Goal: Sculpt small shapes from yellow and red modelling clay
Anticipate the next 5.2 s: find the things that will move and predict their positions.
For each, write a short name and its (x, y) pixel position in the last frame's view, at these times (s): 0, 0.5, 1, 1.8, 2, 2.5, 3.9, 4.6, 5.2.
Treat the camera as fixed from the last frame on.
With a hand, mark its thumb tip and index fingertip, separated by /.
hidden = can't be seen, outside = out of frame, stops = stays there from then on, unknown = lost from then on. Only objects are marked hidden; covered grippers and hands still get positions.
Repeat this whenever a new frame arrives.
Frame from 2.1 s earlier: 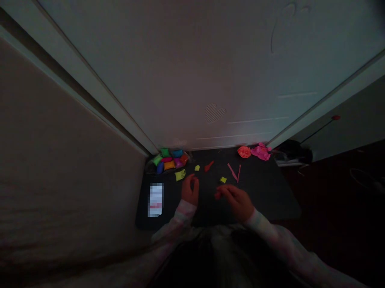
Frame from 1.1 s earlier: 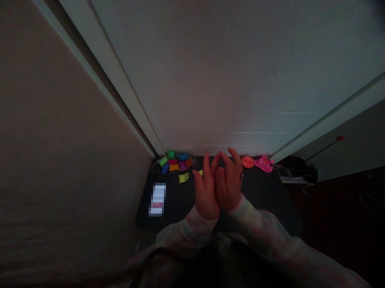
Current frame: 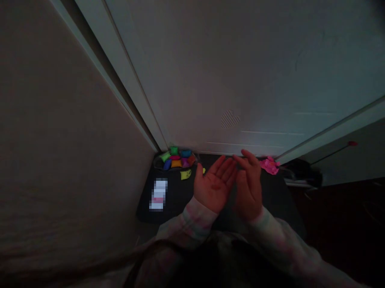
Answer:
left hand: (201, 163)/(223, 158) (207, 161)/(233, 160) (207, 161)/(242, 166) (205, 163)/(239, 166) (204, 163)/(239, 166) (203, 164)/(236, 165) (201, 165)/(226, 163) (201, 191)/(200, 192) (206, 198)/(209, 193)
right hand: (239, 175)/(231, 159) (229, 223)/(216, 197) (229, 237)/(214, 205) (230, 248)/(210, 208) (228, 245)/(210, 205) (225, 241)/(208, 202) (222, 210)/(215, 183) (242, 189)/(242, 189) (236, 177)/(238, 177)

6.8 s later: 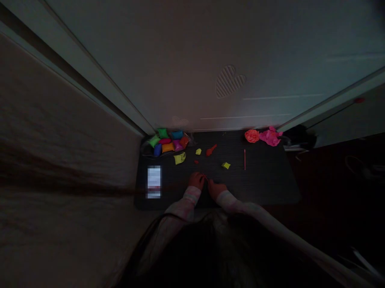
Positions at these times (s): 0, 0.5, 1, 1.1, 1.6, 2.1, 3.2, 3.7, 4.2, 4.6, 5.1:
small red clay piece: hidden hidden hidden hidden hidden (200, 154) hidden (178, 149) hidden hidden hidden
pink plastic sculpting knife: (208, 179) (208, 178) (207, 177) (211, 178) (236, 172) (236, 178) stops
left hand: (202, 178)/(204, 177) (202, 178)/(205, 178) (203, 177)/(203, 177) (202, 176)/(201, 176) (199, 174)/(199, 173) (210, 150)/(208, 148) unknown
right hand: (208, 189)/(210, 185) (207, 190)/(210, 186) (209, 188)/(212, 186) (214, 188)/(217, 186) (240, 182)/(238, 174) (253, 152)/(251, 145) unknown

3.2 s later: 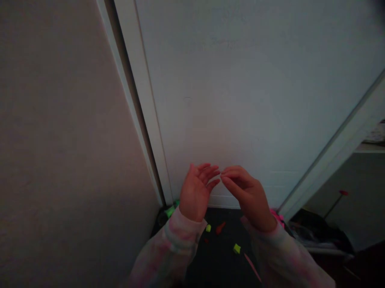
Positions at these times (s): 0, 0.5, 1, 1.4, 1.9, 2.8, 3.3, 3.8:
left hand: (197, 168)/(209, 167) (191, 179)/(206, 168) (185, 183)/(193, 168) (187, 182)/(193, 168) (191, 184)/(200, 169) (190, 183)/(200, 171) (192, 184)/(203, 173) (191, 185)/(203, 175)
right hand: (220, 182)/(219, 183) (222, 177)/(214, 174) (204, 168)/(198, 161) (207, 166)/(203, 156) (210, 165)/(207, 157) (202, 179)/(197, 171) stops

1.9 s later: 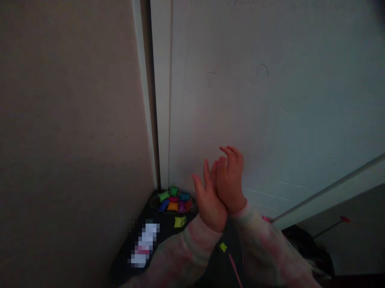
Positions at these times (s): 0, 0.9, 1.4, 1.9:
left hand: (194, 175)/(208, 160) (193, 174)/(207, 163) (194, 175)/(210, 165) (192, 176)/(209, 168)
right hand: (223, 159)/(220, 149) (207, 172)/(204, 162) stops

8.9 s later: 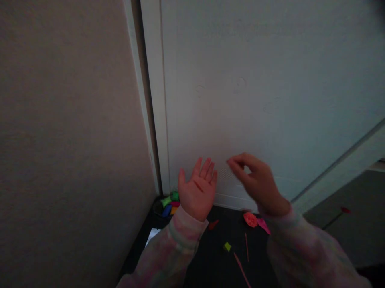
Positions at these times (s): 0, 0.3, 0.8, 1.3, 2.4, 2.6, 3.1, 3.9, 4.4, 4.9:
small red clay piece: (199, 186) (196, 198) (199, 204) hidden hidden hidden hidden hidden hidden hidden
left hand: (184, 168)/(201, 158) (180, 179)/(197, 166) (182, 183)/(198, 172) (184, 188)/(195, 176) (193, 189)/(202, 183) (193, 190)/(204, 181) stops
right hand: (229, 166)/(226, 165) (199, 204)/(197, 200) (205, 205)/(205, 209) (199, 182)/(195, 179) (200, 187)/(196, 182) (202, 184)/(199, 181) (199, 188)/(196, 182) (201, 189)/(197, 181) (198, 192)/(194, 184) (202, 187)/(197, 181)

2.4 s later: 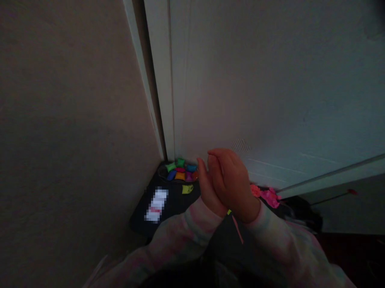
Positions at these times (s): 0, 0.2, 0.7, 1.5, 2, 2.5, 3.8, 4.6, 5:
right hand: (214, 159)/(209, 153) (218, 156)/(212, 152) (213, 160)/(208, 153) (214, 161)/(209, 152) (210, 164)/(206, 155) (216, 159)/(210, 151) (218, 155)/(216, 146) stops

